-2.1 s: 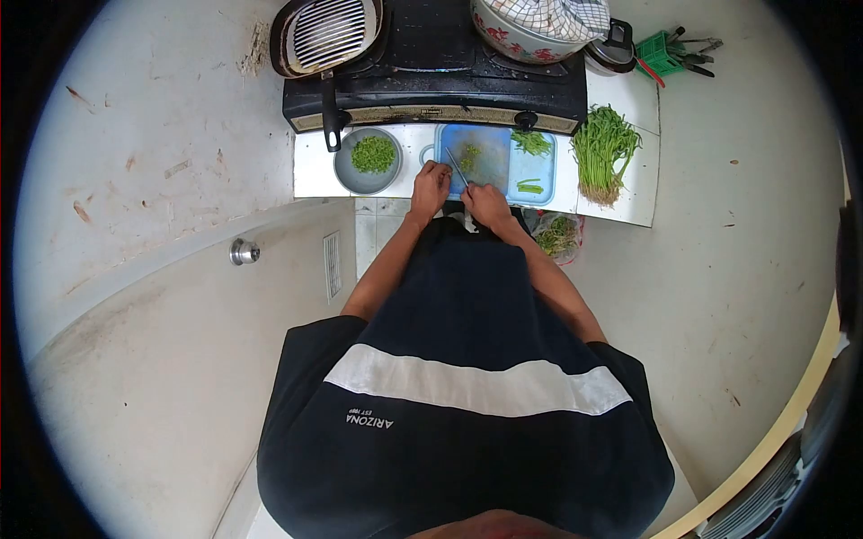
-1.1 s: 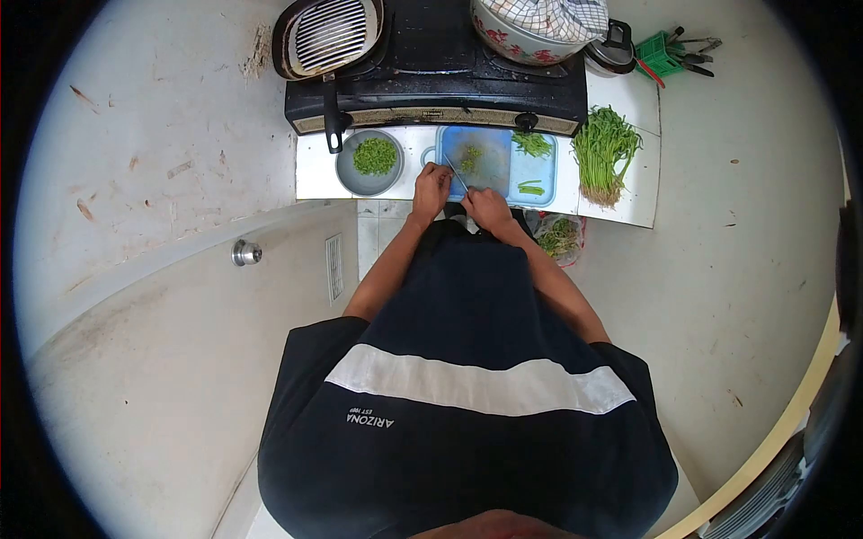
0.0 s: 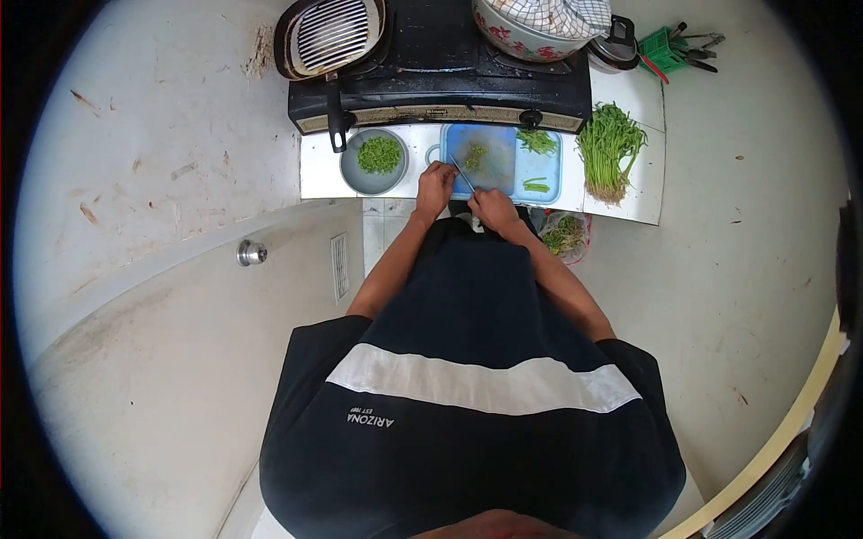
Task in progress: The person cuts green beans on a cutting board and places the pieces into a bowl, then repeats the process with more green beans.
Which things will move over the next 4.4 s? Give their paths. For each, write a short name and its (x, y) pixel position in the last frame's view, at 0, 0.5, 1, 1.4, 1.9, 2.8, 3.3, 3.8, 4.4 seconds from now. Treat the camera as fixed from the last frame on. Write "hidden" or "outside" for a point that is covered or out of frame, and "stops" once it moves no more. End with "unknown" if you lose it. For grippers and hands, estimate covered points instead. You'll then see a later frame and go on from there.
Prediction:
small kitchen knife: (465, 178) (464, 176) (460, 172) (465, 174) (462, 175) (463, 176) (459, 172) (459, 173) (478, 166)

